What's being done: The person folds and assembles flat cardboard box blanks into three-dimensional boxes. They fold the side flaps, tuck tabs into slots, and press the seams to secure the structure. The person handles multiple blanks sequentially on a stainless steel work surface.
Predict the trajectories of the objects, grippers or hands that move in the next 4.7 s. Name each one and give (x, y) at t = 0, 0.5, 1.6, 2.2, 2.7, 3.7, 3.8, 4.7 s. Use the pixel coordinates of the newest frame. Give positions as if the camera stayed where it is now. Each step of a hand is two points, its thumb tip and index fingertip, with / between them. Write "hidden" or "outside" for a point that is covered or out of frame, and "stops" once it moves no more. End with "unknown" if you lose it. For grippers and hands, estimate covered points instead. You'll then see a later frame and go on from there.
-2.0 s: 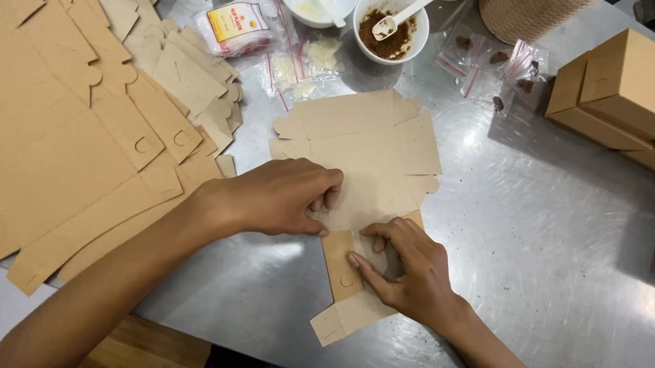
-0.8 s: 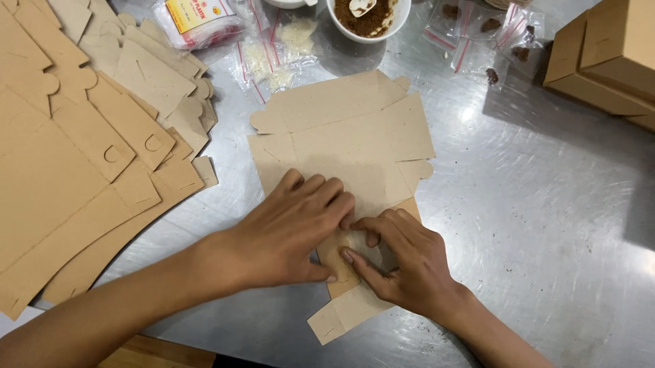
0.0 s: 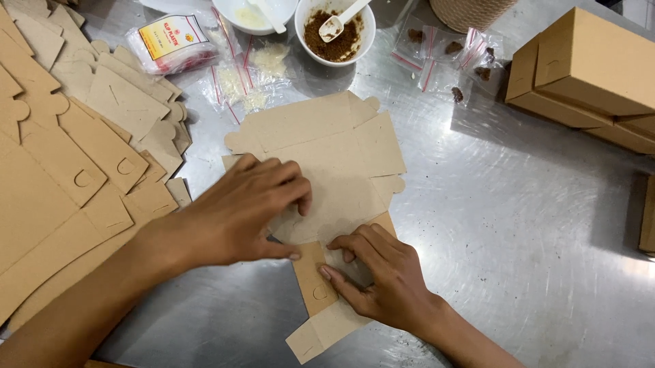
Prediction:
left hand: (299, 262)/(297, 219) (294, 262)/(293, 216) (311, 295)/(327, 221) (316, 313)/(350, 218) (303, 290)/(330, 192) (299, 269)/(319, 175) (299, 275)/(321, 182) (321, 314)/(353, 213)
right hand: (321, 265)/(332, 250) (321, 264)/(332, 249) (319, 265)/(331, 249) (320, 266)/(333, 251) (320, 265)/(331, 250) (320, 265)/(331, 250) (320, 266)/(331, 251) (339, 257)/(341, 248)

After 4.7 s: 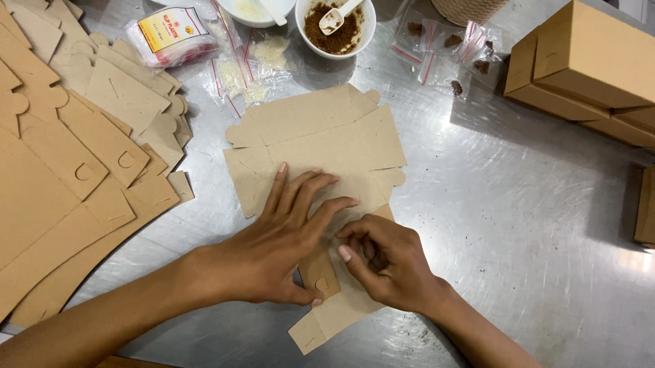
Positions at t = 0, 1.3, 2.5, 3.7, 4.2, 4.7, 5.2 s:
flat brown cardboard box blank: (332, 211) (330, 213) (331, 210) (331, 213) (339, 217) (402, 271) (413, 281)
left hand: (322, 305)/(353, 205) (303, 257)/(323, 156) (321, 311)/(362, 213) (297, 245)/(325, 148) (300, 271)/(311, 249) (336, 318)/(358, 311) (311, 277)/(331, 186)
right hand: (340, 248)/(341, 239) (319, 265)/(329, 249) (334, 251)/(339, 252) (333, 253)/(333, 249) (421, 231)/(371, 223) (484, 253)/(481, 238) (565, 289)/(528, 245)

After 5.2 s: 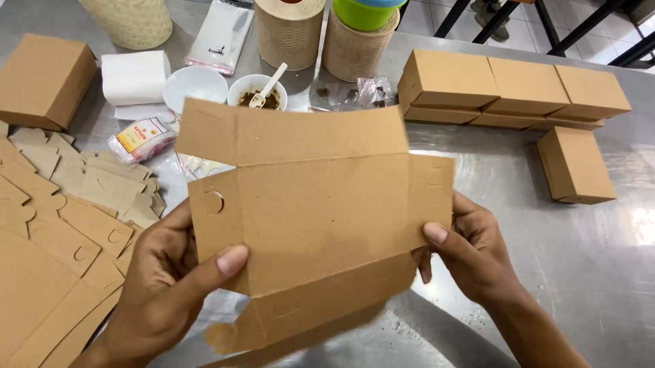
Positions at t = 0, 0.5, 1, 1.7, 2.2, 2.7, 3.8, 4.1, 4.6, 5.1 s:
flat brown cardboard box blank: (322, 250) (302, 286) (292, 295) (299, 295) (295, 296) (294, 290) stops
left hand: (237, 253)/(249, 200) (251, 261)/(252, 221) (326, 212)/(311, 169) (332, 254)/(344, 233) (333, 269)/(336, 229) (326, 261)/(325, 230) (323, 262)/(330, 237) stops
right hand: (430, 229)/(411, 211) (367, 264)/(361, 257) (360, 272)/(353, 258) (365, 262)/(361, 243) (342, 257)/(335, 230) (334, 270)/(329, 193) (339, 214)/(341, 188) (337, 230)/(337, 190) (337, 261)/(334, 190) (336, 255)/(335, 190)

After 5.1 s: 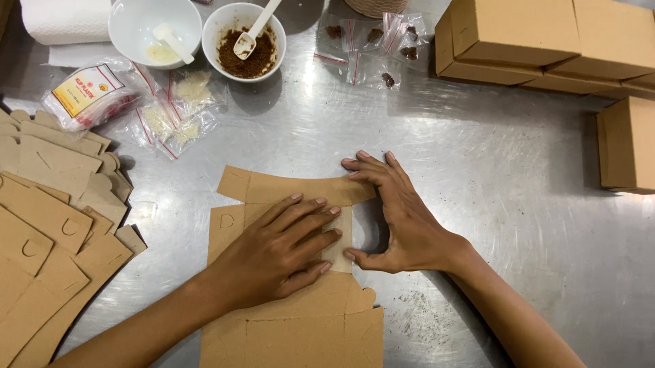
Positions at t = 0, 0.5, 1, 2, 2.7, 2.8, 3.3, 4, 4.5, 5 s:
left hand: (329, 263)/(338, 235) (330, 265)/(338, 235) (330, 265)/(338, 235) (329, 265)/(339, 235) (330, 265)/(336, 230) (331, 264)/(336, 230) (332, 264)/(334, 229) (331, 265)/(334, 228) (332, 264)/(332, 228) (310, 248)/(315, 218)
right hand: (344, 257)/(347, 179) (344, 226)/(352, 179) (352, 212)/(352, 180) (344, 276)/(341, 182) (344, 217)/(349, 174) (344, 213)/(347, 173) (344, 235)/(346, 167) (341, 275)/(346, 168) (340, 236)/(346, 166) (346, 210)/(347, 169)

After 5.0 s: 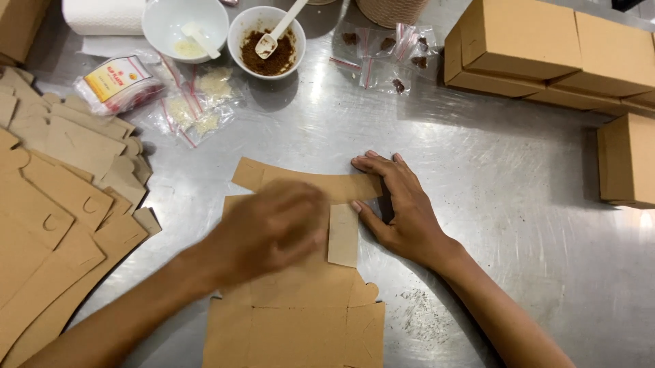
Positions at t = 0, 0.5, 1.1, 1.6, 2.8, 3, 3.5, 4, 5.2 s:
flat brown cardboard box blank: (299, 288) (295, 292) (291, 290) (279, 295) (285, 288) stops
left hand: (320, 237)/(326, 208) (230, 235)/(222, 190) (224, 253)/(219, 199) (234, 211)/(249, 217) (246, 222)/(255, 182) (247, 235)/(257, 183) (248, 262)/(257, 190) (245, 207)/(254, 181) (246, 260)/(260, 184)
right hand: (355, 204)/(358, 164) (347, 257)/(350, 166) (341, 270)/(325, 190) (318, 267)/(281, 201) (312, 239)/(266, 221) stops

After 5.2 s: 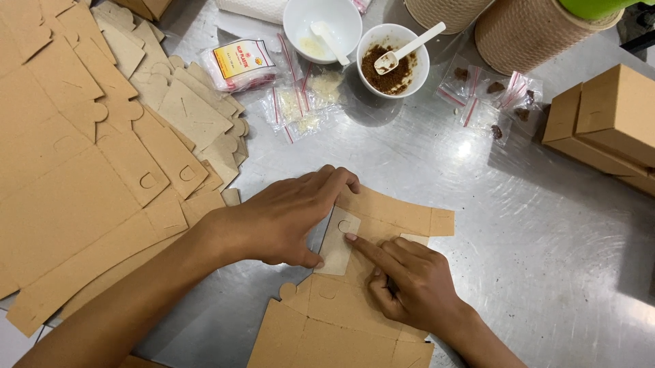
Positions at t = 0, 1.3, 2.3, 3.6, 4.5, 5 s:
left hand: (317, 267)/(350, 197) (322, 258)/(343, 200) (323, 255)/(348, 197) (323, 263)/(345, 200) (326, 235)/(346, 195) (334, 204)/(343, 188)

